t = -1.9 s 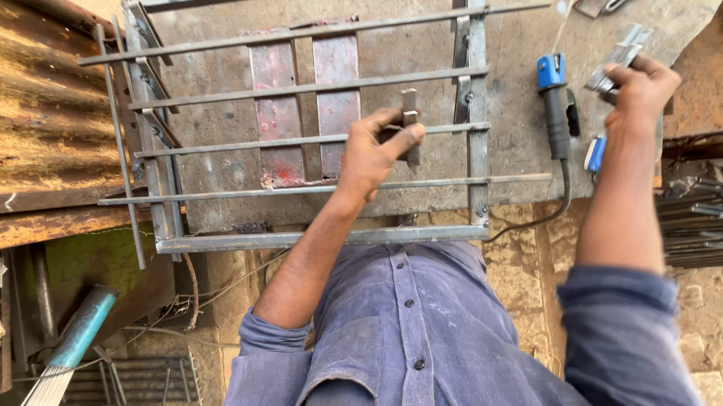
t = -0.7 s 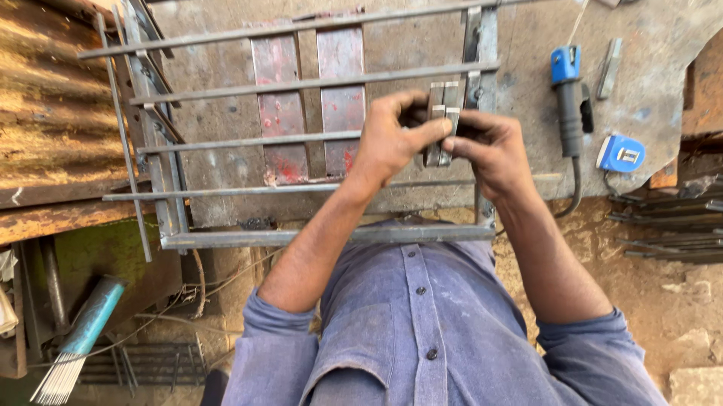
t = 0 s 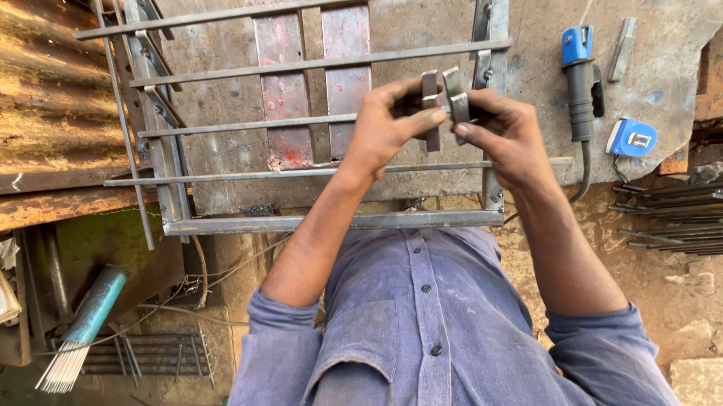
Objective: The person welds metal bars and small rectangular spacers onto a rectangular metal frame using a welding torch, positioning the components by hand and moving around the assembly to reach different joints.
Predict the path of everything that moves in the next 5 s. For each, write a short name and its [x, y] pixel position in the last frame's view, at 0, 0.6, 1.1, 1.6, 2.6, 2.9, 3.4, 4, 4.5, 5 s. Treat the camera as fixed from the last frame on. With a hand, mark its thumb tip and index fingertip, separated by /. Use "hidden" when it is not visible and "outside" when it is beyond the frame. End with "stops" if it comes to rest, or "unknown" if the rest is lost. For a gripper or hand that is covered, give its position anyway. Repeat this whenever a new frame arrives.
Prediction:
bent flat steel spacer: [430, 111] [411, 120] [331, 114] [347, 88] [349, 107] stops
bent flat steel spacer: [458, 104] [508, 93] [510, 101] [534, 101] [494, 136] [491, 131] [478, 119] [480, 107] [476, 105] [473, 106]
blue and black welding electrode holder: [580, 81] [580, 81] [580, 81] [580, 81] [580, 81] [580, 81] [580, 81] [580, 81] [585, 72] [584, 216]
left hand: [440, 118]/[440, 89] [397, 124]/[406, 83] [340, 111]/[328, 96] [355, 90]/[346, 74] [475, 186]/[468, 155] [457, 200]/[453, 198] [477, 129]/[475, 118] [476, 116]/[472, 121] [471, 115]/[468, 119] [469, 117]/[466, 122]
right hand: [458, 130]/[457, 97] [513, 127]/[520, 82] [527, 103]/[538, 70] [547, 81]/[569, 67] [497, 120]/[499, 109] [494, 119]/[497, 108] [483, 93]/[487, 82] [615, 93]/[626, 76] [575, 111]/[600, 82] [567, 248]/[583, 241]

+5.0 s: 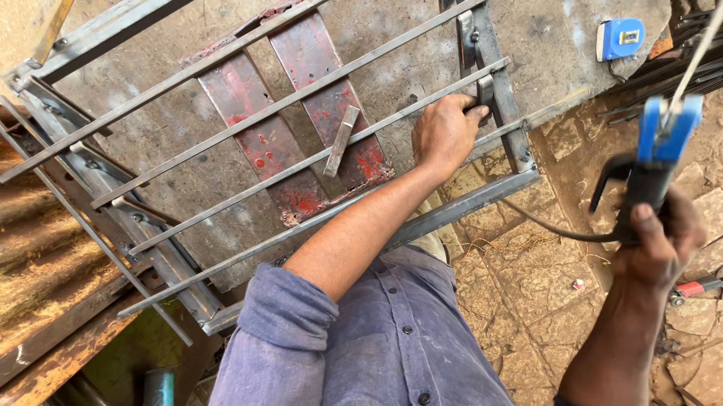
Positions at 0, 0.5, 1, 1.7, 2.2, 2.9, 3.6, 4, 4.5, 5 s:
bent flat steel spacer: [341, 141] [341, 141] [341, 141] [341, 141] [341, 141] [341, 141] [341, 141] [341, 141] [345, 136] [300, 196]
blue and black welding electrode holder: [652, 175] [550, 222] [528, 218] [521, 224] [516, 223] [513, 223] [581, 220] [618, 224] [614, 230] [571, 226]
left hand: [486, 110]/[482, 114] [484, 112]/[478, 111] [484, 109]/[479, 105] [486, 107]/[473, 113] [491, 107]/[474, 99] [481, 109]/[452, 94] [480, 128]/[479, 105] [346, 187]/[322, 164] [337, 188]/[314, 173] [267, 260]/[246, 244]
right hand: [639, 208]/[651, 193] [540, 254]/[574, 219] [520, 254]/[547, 217] [514, 260]/[541, 223] [509, 257]/[533, 223] [506, 254]/[528, 219] [557, 249]/[604, 222] [589, 255]/[638, 225] [606, 250]/[636, 217] [555, 244]/[547, 232]

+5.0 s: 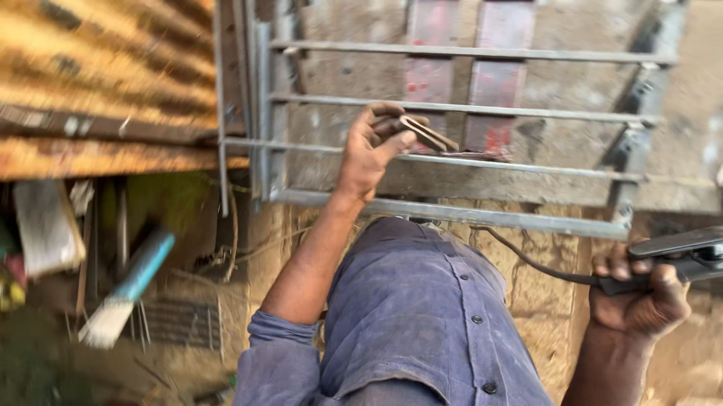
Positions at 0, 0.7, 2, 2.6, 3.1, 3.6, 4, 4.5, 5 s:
bent flat steel spacer: [428, 134] [359, 229] [312, 149] [304, 137] [302, 138] [312, 157] [290, 150] [312, 160] [305, 149]
blue and black welding electrode holder: [689, 259] [408, 178] [384, 187] [410, 201] [392, 224] [373, 249] [349, 239] [374, 248] [383, 240]
left hand: [413, 139]/[407, 116] [348, 248]/[340, 217] [297, 170]/[297, 163] [293, 156]/[294, 151] [291, 156]/[293, 153] [301, 173]/[292, 167] [290, 168]/[286, 167] [297, 177]/[289, 180] [293, 164]/[296, 161]
right hand: [657, 274]/[649, 264] [368, 215]/[382, 194] [354, 213]/[381, 188] [398, 221]/[417, 200] [390, 245]/[403, 212] [374, 271]/[385, 239] [345, 260]/[355, 228] [374, 271]/[386, 240] [385, 264]/[396, 231]

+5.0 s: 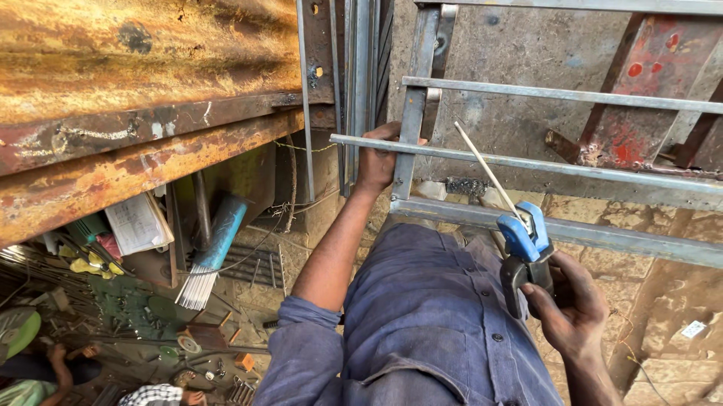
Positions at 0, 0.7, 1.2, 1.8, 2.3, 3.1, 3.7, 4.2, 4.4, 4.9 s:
bent flat steel spacer: [429, 115] [430, 116] [432, 115] [432, 115] [431, 115] [429, 119] [429, 121] [408, 118] [398, 113] [409, 113]
blue and black welding electrode holder: [529, 259] [514, 257] [499, 247] [502, 247] [501, 250] [516, 257] [510, 255] [486, 247] [477, 243] [485, 244]
left hand: [418, 139]/[418, 134] [419, 141]/[420, 134] [417, 142]/[421, 134] [419, 141]/[418, 135] [419, 139]/[420, 133] [419, 143]/[416, 135] [420, 145]/[416, 139] [386, 135]/[382, 127] [393, 142]/[389, 139] [388, 134]/[385, 135]
right hand: [528, 289]/[552, 254] [513, 286]/[535, 247] [499, 277]/[519, 238] [503, 277]/[524, 239] [501, 277]/[522, 239] [515, 286]/[538, 250] [509, 282]/[531, 245] [483, 274]/[503, 241] [473, 268]/[491, 232] [483, 272]/[505, 239]

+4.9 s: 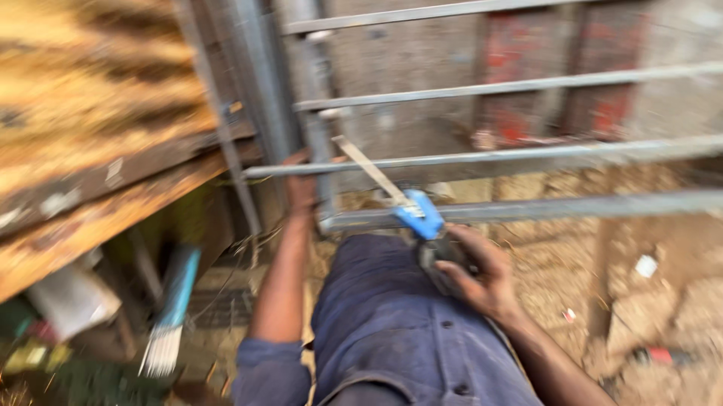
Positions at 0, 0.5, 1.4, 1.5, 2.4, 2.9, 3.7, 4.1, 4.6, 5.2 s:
bent flat steel spacer: [336, 131] [350, 126] [349, 122] [350, 123] [353, 120] [347, 133] [344, 125] [327, 109] stops
blue and black welding electrode holder: [435, 239] [451, 228] [447, 223] [446, 222] [443, 219] [471, 220] [513, 213] [638, 215] outside outside
left hand: [321, 156]/[320, 157] [345, 153]/[343, 144] [327, 148]/[338, 146] [326, 148]/[337, 148] [334, 157]/[332, 147] [341, 158]/[339, 150] [351, 160]/[343, 141] [275, 187]/[271, 180] [527, 273]/[523, 266] outside
right hand: [441, 265]/[451, 229] [455, 256]/[462, 216] [450, 251]/[456, 211] [449, 251]/[454, 212] [449, 248]/[453, 207] [473, 246]/[484, 209] [502, 247]/[519, 205] [665, 283]/[630, 225] outside outside

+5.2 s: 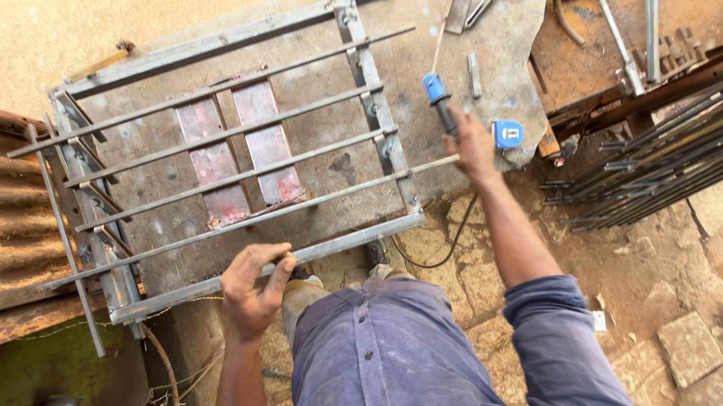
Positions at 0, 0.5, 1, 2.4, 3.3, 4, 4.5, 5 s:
bent flat steel spacer: [474, 76] [473, 58] hidden [413, 185] [410, 200] [381, 194] [375, 271] [321, 222]
bent flat steel spacer: [479, 11] [479, 11] [489, 1] [462, 189] [424, 202] [406, 187] [428, 187] [407, 187]
left hand: [288, 257]/[282, 246] [271, 252]/[262, 239] [225, 269]/[216, 261] [406, 185]/[417, 167] [419, 206]/[412, 182] [381, 196]/[376, 181] [388, 267]/[389, 266] [323, 230]/[315, 209]
right hand: [447, 137]/[452, 105] [470, 65]/[489, 23] [485, 36]/[483, 1] [466, 190]/[464, 140] [427, 215]/[426, 160] [422, 215]/[417, 193] [438, 182]/[437, 178] [412, 184]/[414, 175]

